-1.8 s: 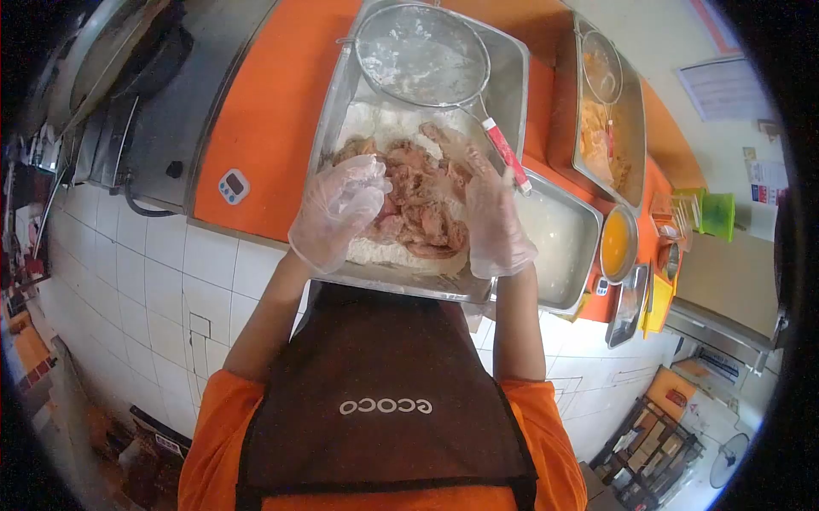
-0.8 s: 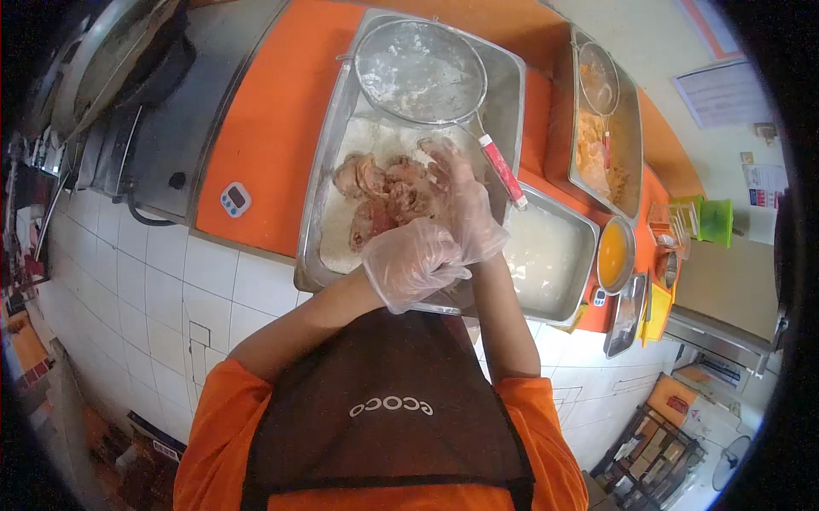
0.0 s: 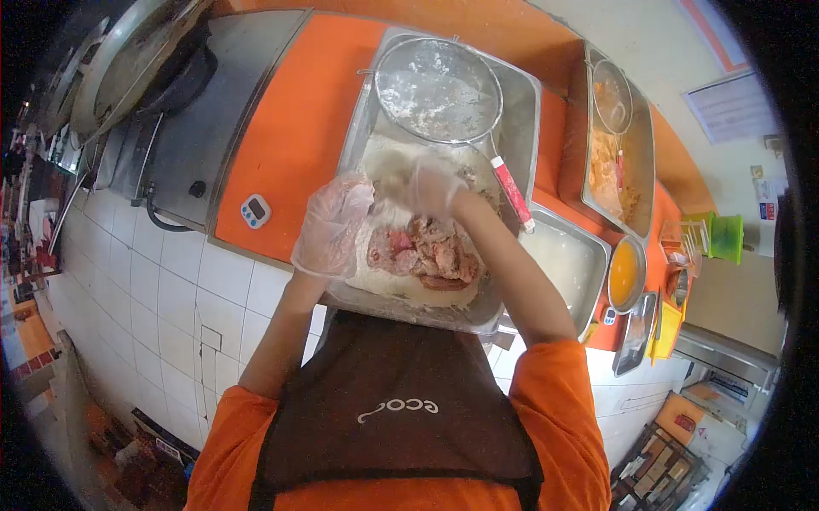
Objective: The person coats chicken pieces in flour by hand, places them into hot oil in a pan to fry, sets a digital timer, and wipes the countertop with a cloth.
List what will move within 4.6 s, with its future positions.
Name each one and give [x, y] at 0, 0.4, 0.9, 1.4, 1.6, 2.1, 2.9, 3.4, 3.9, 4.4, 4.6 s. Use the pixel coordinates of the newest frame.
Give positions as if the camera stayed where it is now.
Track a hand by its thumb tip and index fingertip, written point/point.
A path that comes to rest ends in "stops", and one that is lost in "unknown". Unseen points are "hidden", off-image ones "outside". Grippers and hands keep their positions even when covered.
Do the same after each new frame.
large mesh sieve with red handle: [438, 89] [438, 89] [438, 89] [438, 89] [438, 89] [438, 89] [438, 89] [456, 98] [450, 113] [467, 112] [486, 100]
pile of raw chicken pieces: [420, 245] [420, 245] [421, 243] [419, 238] [417, 232] [420, 243] [427, 222] stops
left hand: [369, 201]/[370, 183] [404, 179]/[406, 172] [401, 223]/[392, 226] [394, 189]/[378, 193] [410, 212]/[390, 198] [407, 173]/[385, 142] [414, 191]/[387, 157] [404, 209]/[389, 167] [414, 211]/[401, 172] [418, 211]/[412, 175] [425, 206]/[419, 170]
right hand: [387, 186]/[389, 188] [448, 192]/[456, 178] [444, 235]/[439, 228] [398, 191]/[394, 182] [433, 209]/[431, 202] [419, 164]/[425, 160] [471, 178]/[475, 169] [477, 185]/[481, 176] [447, 198]/[457, 181] [457, 198]/[462, 193] [488, 202]/[493, 192]

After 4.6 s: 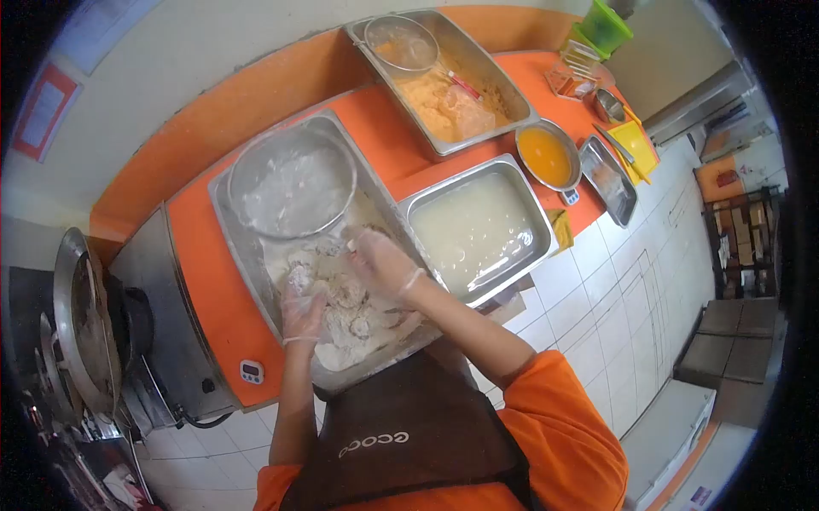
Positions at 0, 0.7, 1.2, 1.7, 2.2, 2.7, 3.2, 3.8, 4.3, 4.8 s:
large mesh sieve with red handle: [293, 183] [411, 34] [400, 37] stops
pile of raw chicken pieces: [340, 291] [340, 291] [340, 291] [340, 291] [351, 291] [338, 292] [348, 286] [342, 282] [345, 274] [349, 278]
left hand: [324, 290]/[305, 267] [324, 294]/[299, 275] [320, 290]/[295, 275] [284, 216]/[262, 212] [306, 264]/[304, 268] [287, 236]/[283, 235] [303, 233]/[282, 225] [303, 224]/[293, 218] [315, 250]/[302, 245] [314, 254]/[303, 248]
right hand: [351, 254]/[350, 242] [403, 68]/[409, 73] [381, 76]/[389, 58] [293, 217]/[297, 204] [326, 235]/[327, 231] [307, 218]/[295, 203] [307, 221]/[305, 208] [309, 225]/[310, 216] [338, 244]/[335, 241] [343, 242]/[346, 232]

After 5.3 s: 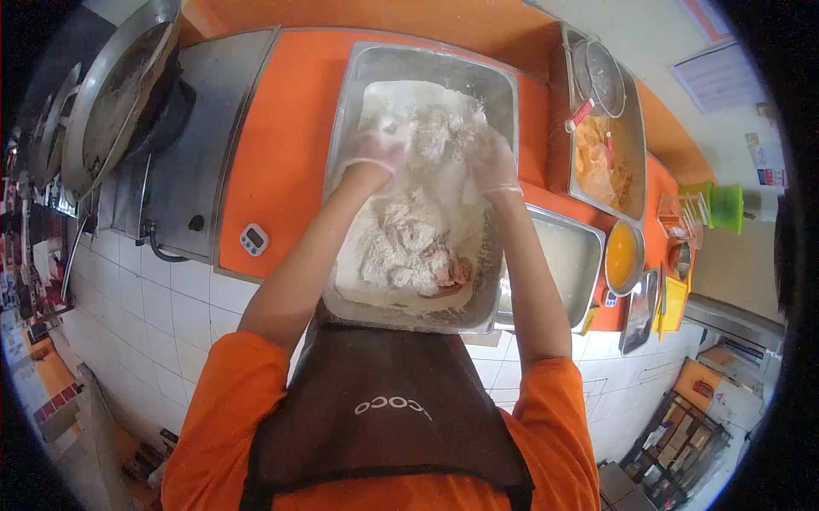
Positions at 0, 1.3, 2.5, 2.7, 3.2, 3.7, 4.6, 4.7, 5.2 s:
pile of raw chicken pieces: [418, 220] [414, 225] [412, 217] [412, 215] [411, 223] [414, 204] stops
left hand: [410, 149]/[398, 138] [396, 148]/[395, 155] [417, 138]/[418, 143] [394, 153]/[387, 154] [406, 133]/[403, 117] [414, 204]/[412, 194] [402, 117]/[402, 129] [412, 116]/[411, 131] [406, 102]/[392, 104]
right hand: [458, 161]/[466, 137] [461, 155]/[460, 147] [447, 155]/[453, 133] [451, 179]/[454, 157] [462, 142]/[464, 129] [410, 196]/[426, 184] [445, 118]/[451, 112] [426, 124]/[433, 115] [471, 129]/[470, 115]

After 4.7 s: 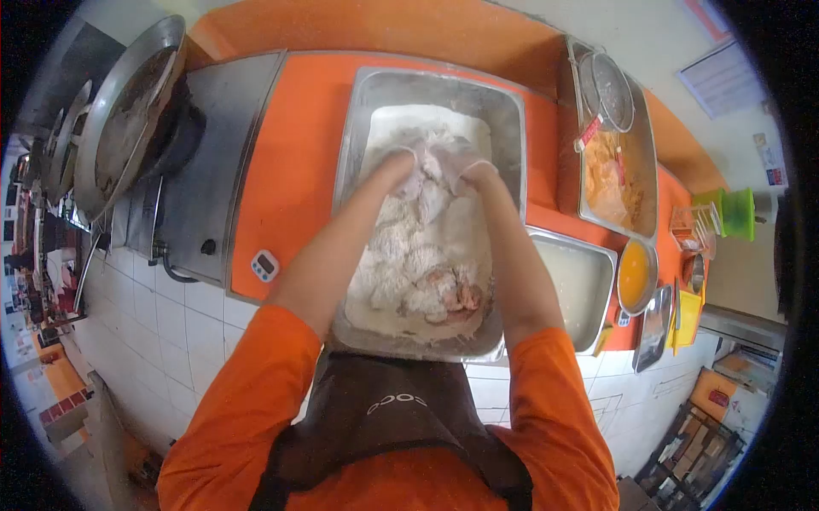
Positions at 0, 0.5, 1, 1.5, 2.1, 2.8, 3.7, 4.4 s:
pile of raw chicken pieces: [421, 227] [424, 233] [424, 232] [425, 214] [424, 227] [423, 220] [429, 201] [425, 210]
left hand: [419, 142]/[419, 157] [411, 130]/[399, 131] [438, 147]/[434, 155] [419, 221]/[416, 211] [408, 229]/[393, 213] [401, 258]/[391, 233] [412, 207]/[408, 198] [407, 199]/[397, 173]
right hand: [433, 150]/[440, 140] [478, 154]/[477, 140] [437, 164]/[446, 146] [432, 225]/[443, 201] [444, 241]/[450, 230] [457, 264]/[459, 254] [449, 229]/[449, 209] [461, 229]/[453, 211]

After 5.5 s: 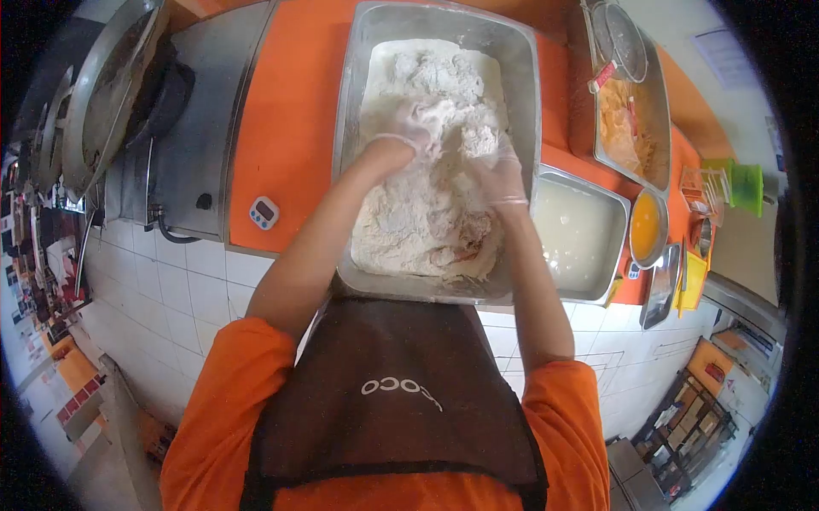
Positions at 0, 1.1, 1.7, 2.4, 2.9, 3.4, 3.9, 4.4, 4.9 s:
pile of raw chicken pieces: [438, 141] [433, 148] [435, 135] [437, 123] [440, 128] [431, 132] [429, 129] [437, 148] [436, 171]
left hand: [434, 134]/[419, 112] [406, 173]/[393, 155] [394, 159]/[387, 144] [420, 156]/[400, 124] [420, 163]/[414, 129] [412, 249]/[410, 244] [417, 178]/[401, 124] [412, 190]/[397, 164] [421, 223]/[420, 200]
right hand: [471, 158]/[476, 139] [460, 223]/[448, 200] [478, 192]/[470, 169] [470, 148]/[480, 119] [451, 158]/[460, 128] [402, 248]/[410, 233] [456, 154]/[461, 137] [488, 173]/[475, 156] [466, 190]/[463, 178]

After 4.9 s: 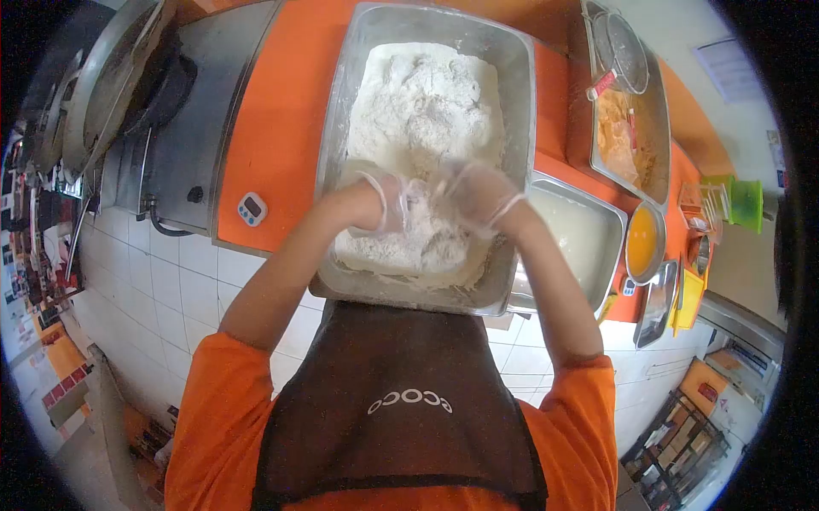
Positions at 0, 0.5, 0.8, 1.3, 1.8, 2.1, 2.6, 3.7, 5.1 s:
pile of raw chicken pieces: [425, 172] [423, 161] [423, 164] [416, 152] [427, 173] [425, 163] [425, 148] [421, 157] [427, 157]
left hand: [405, 224]/[406, 201] [409, 137]/[399, 134] [381, 163]/[372, 168] [387, 100]/[377, 88] [413, 148]/[423, 136] [413, 125]/[423, 116] [431, 164]/[427, 168] [391, 151]/[381, 145] [404, 153]/[409, 125]
right hand: [455, 193]/[452, 181] [435, 136]/[437, 133] [453, 107]/[448, 92] [415, 128]/[407, 110] [446, 159]/[451, 152] [463, 119]/[464, 108] [432, 165]/[456, 154] [471, 166]/[473, 157] [451, 174]/[458, 139]

